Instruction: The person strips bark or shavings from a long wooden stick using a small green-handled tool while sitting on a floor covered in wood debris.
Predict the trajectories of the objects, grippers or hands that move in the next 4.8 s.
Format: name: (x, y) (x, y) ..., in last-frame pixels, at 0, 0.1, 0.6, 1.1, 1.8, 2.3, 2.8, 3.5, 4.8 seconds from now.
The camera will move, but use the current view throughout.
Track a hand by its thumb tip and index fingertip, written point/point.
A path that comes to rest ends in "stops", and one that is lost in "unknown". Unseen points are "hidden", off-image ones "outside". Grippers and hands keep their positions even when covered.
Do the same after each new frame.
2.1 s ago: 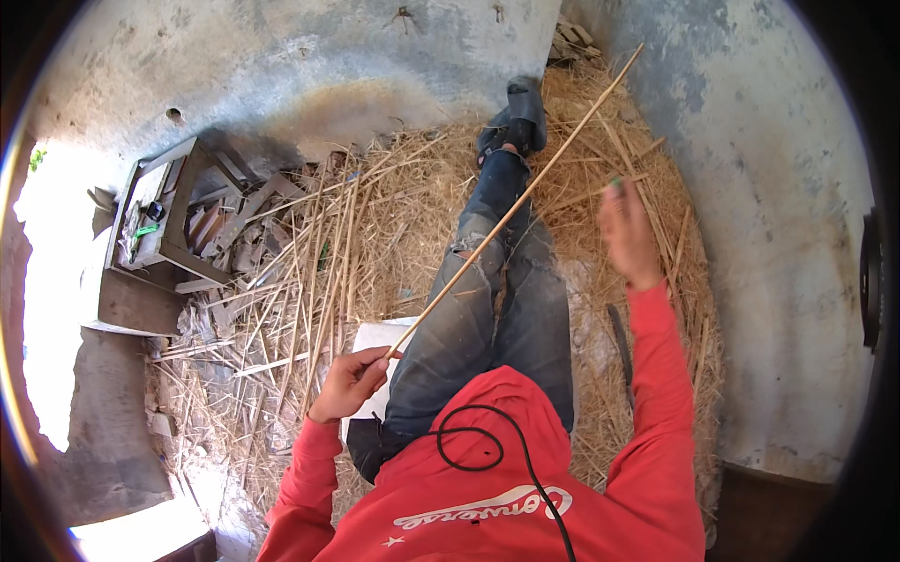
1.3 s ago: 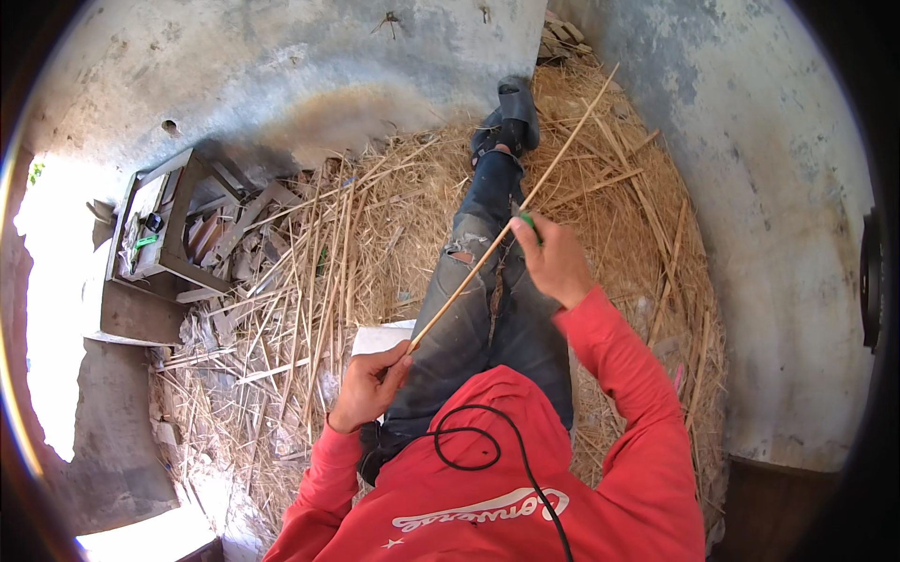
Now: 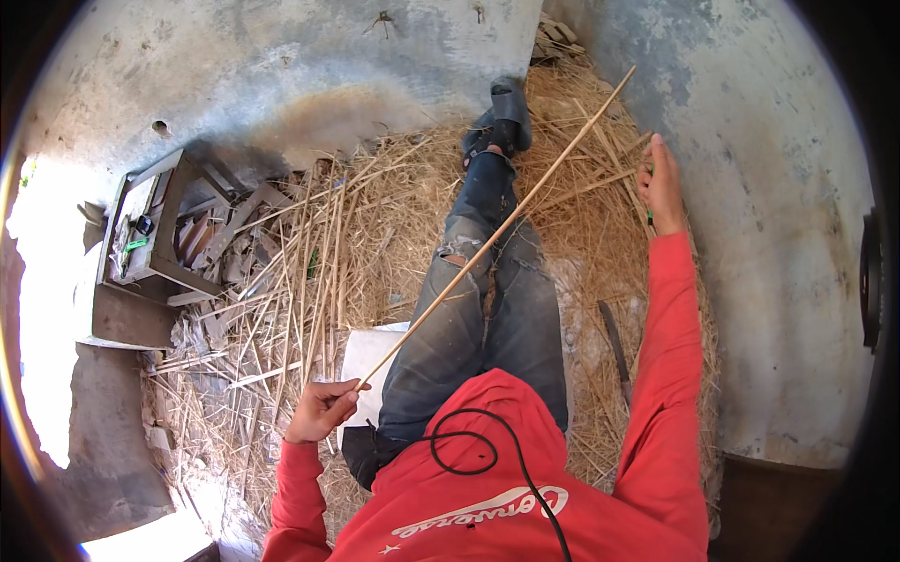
long thin wooden stick: (492, 239) (493, 240) (487, 237) (481, 266) (504, 224) (503, 208) (477, 225) (470, 229) (483, 230)
green-handled utility knife: (648, 211) (642, 212) (496, 246) (522, 225) (559, 194) (479, 271) (464, 277) (451, 290) (455, 293)
left hand: (356, 394)/(368, 388) (356, 394)/(369, 389) (360, 392)/(372, 386) (353, 400)/(364, 394) (371, 381)/(378, 373) (402, 351)/(406, 339) (408, 337)/(407, 327) (398, 337)/(395, 327) (400, 341)/(397, 331)
right hand: (657, 135)/(642, 160) (646, 136)/(630, 161) (501, 242)/(510, 240) (576, 172)/(568, 180) (529, 189)/(520, 205) (447, 276)/(449, 280) (448, 282)/(469, 283) (449, 281)/(464, 281) (440, 296)/(455, 284)

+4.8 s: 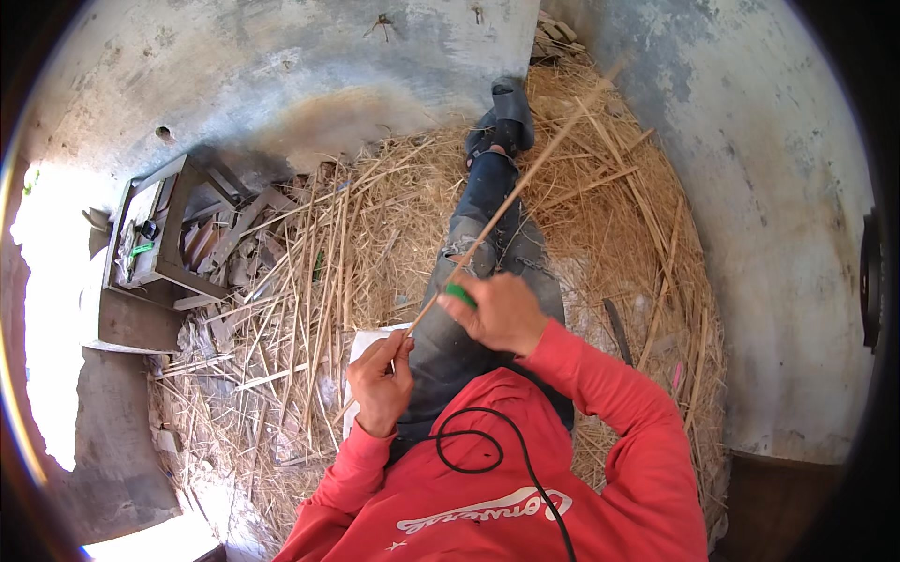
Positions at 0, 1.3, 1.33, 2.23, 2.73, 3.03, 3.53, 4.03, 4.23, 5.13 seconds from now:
long thin wooden stick: (487, 230) (454, 214) (454, 224) (481, 225) (516, 208) (498, 187) (535, 233) (502, 209) (494, 221) (510, 247)
green-handled utility knife: (460, 294) (643, 161) (639, 166) (649, 167) (533, 214) (498, 257) (458, 288) (463, 291) (482, 253) (594, 181)
left hand: (405, 342)/(403, 331) (339, 363)/(341, 357) (340, 365)/(342, 359) (360, 359)/(364, 351) (432, 336)/(435, 314) (418, 328)/(417, 312) (428, 338)/(429, 320) (414, 332)/(421, 306) (407, 341)/(417, 314) (379, 360)/(388, 340)
right hand: (445, 296)/(459, 285) (625, 150)/(629, 149) (621, 154)/(627, 152) (640, 126)/(630, 132) (494, 209)/(495, 218) (477, 254)/(485, 252) (446, 293)/(466, 290) (449, 293)/(468, 288) (463, 264)/(482, 263) (621, 149)/(620, 151)

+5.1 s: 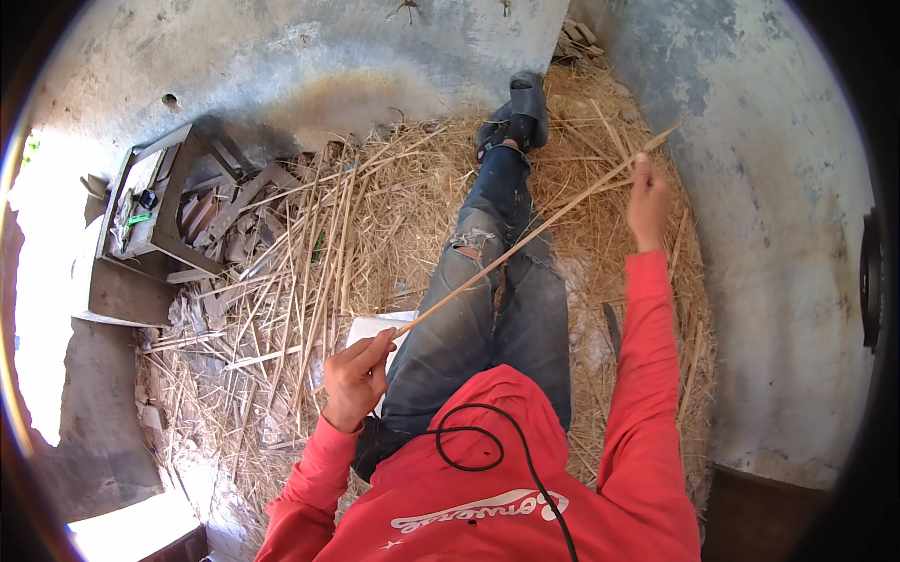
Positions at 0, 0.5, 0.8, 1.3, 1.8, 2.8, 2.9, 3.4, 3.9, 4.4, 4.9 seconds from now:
long thin wooden stick: (523, 243) (505, 231) (482, 216) (492, 208) (519, 221) (503, 177) (504, 176) (486, 181) stops
green-handled utility knife: (612, 185) (657, 161) (679, 175) (630, 158) (588, 182) hidden hidden hidden (450, 289) (480, 291) (517, 292)
left hand: (381, 350)/(392, 330) (351, 341)/(360, 320) (337, 354)/(344, 343) (368, 347)/(379, 342) (396, 350)/(407, 356) (413, 330)/(428, 347) (416, 325)/(433, 344) (421, 315)/(439, 337) (421, 316)/(434, 342) stops
right hand: (640, 156)/(637, 157) (644, 143)/(654, 140) (668, 157)/(668, 164) (621, 153)/(607, 159) (573, 166)/(569, 168) (490, 225)/(507, 237) (483, 234)/(499, 244) (457, 262)/(472, 267) (452, 285)/(470, 285) (461, 264)/(480, 271) (454, 297)/(469, 317)

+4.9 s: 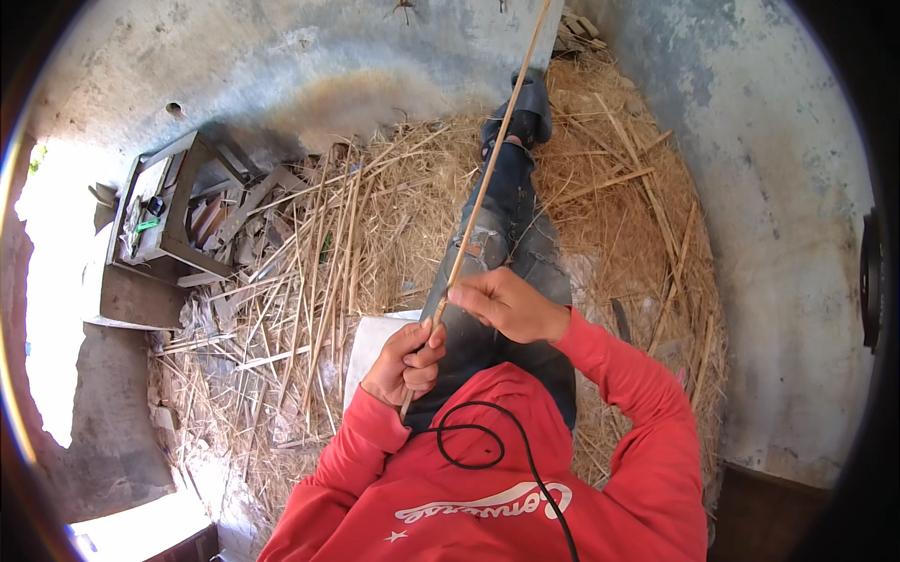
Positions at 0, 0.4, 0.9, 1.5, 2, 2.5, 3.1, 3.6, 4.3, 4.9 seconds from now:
long thin wooden stick: (485, 183) (391, 180) (465, 182) (487, 180) (505, 179) (537, 177) (505, 182) (513, 180) (522, 175) (557, 200)
green-handled utility knife: (514, 288) (547, 289) (485, 274) (469, 338) (500, 268) (539, 230) (480, 265) (458, 313) (463, 300) (466, 292)
left hand: (424, 317)/(428, 341) (371, 295)/(377, 316) (423, 300)/(438, 332) (412, 279)/(433, 300) (434, 311)/(448, 345) (412, 333)/(423, 356) (436, 323)/(436, 309) (436, 331)/(442, 324) (435, 329)/(442, 322) (445, 342)/(450, 330)
right hand: (453, 294)/(469, 314) (548, 259)/(548, 290) (446, 290)/(459, 281) (455, 322)/(466, 324) (453, 274)/(456, 274) (500, 212)/(499, 225) (463, 270)/(487, 270) (440, 321)/(465, 309) (453, 299)/(477, 296) (450, 302)/(469, 292)

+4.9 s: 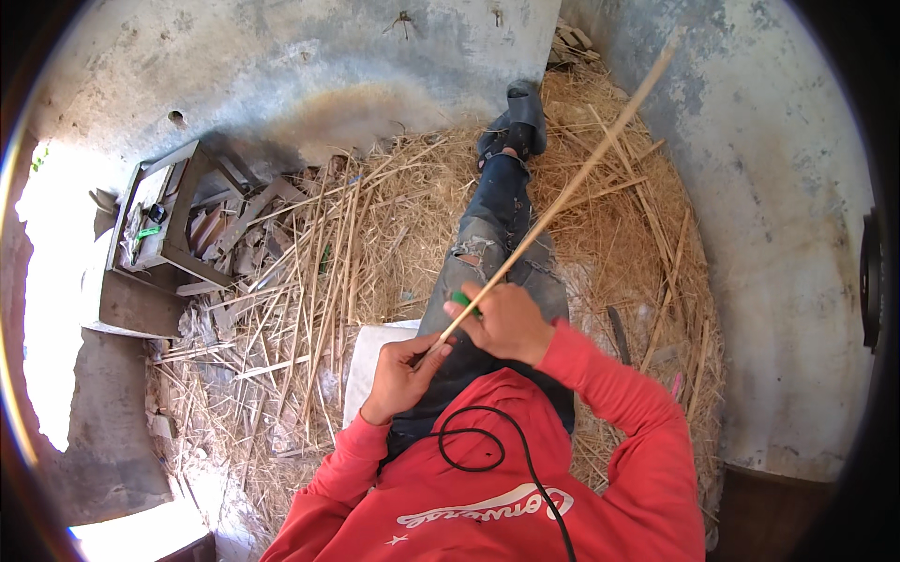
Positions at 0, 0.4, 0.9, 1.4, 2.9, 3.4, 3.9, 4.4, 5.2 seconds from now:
long thin wooden stick: (551, 211) (511, 189) (534, 190) (531, 185) (449, 260) (426, 283) (429, 286) (433, 293) (410, 311)
green-handled utility knife: (464, 301) (511, 257) (581, 210) (554, 232) hidden (473, 277) (519, 220) (544, 215) hidden
left hand: (444, 349)/(449, 338) (430, 340)/(438, 333) (391, 368)/(407, 367) (401, 340)/(401, 314) (402, 318)/(414, 315) (415, 303)/(416, 287) (407, 319)/(412, 298) (411, 321)/(413, 301) (422, 303)/(420, 293)
right hand: (449, 309)/(467, 301) (468, 264)/(472, 269) (548, 174)/(543, 178) (524, 199)/(508, 203) (611, 155)/(602, 175) (459, 276)/(484, 283) (504, 214)/(512, 232) (503, 214)/(498, 216) (510, 210)/(519, 228)

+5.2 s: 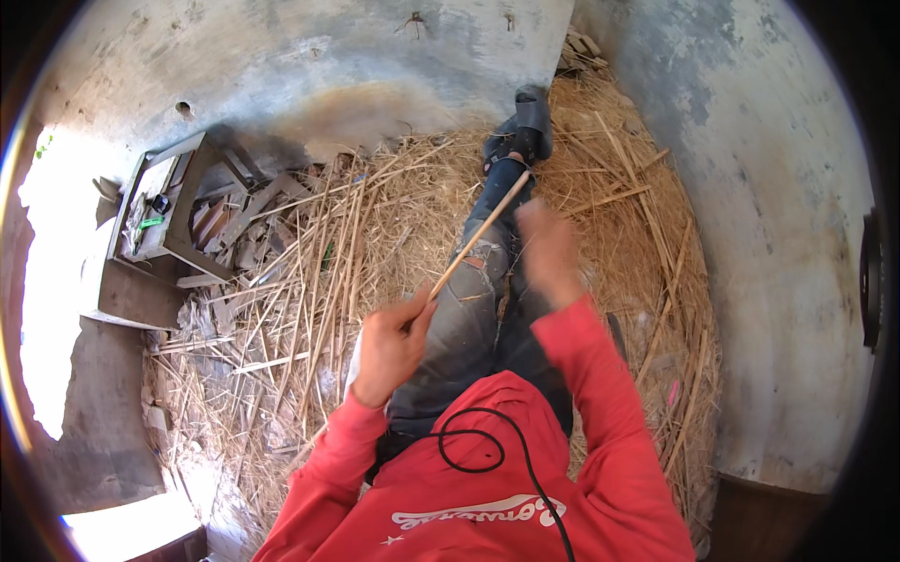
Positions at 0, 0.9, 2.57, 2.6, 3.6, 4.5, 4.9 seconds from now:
long thin wooden stick: (418, 311) (417, 339) (415, 341) (417, 340) (417, 327) (429, 321) (424, 318)
green-handled utility knife: hidden (524, 233) (493, 269) (479, 292) (510, 247) (479, 258) (466, 262)
left hand: (430, 303)/(428, 292) (436, 325)/(435, 316) (432, 331)/(432, 322) (433, 331)/(433, 322) (438, 310)/(432, 297) (451, 304)/(448, 292) (445, 302)/(437, 291)
right hand: (522, 214)/(530, 233) (505, 227)/(512, 243) (479, 271)/(492, 279) (466, 289)/(483, 294) (513, 247)/(508, 248) (491, 237)/(497, 250) (478, 252)/(481, 261)

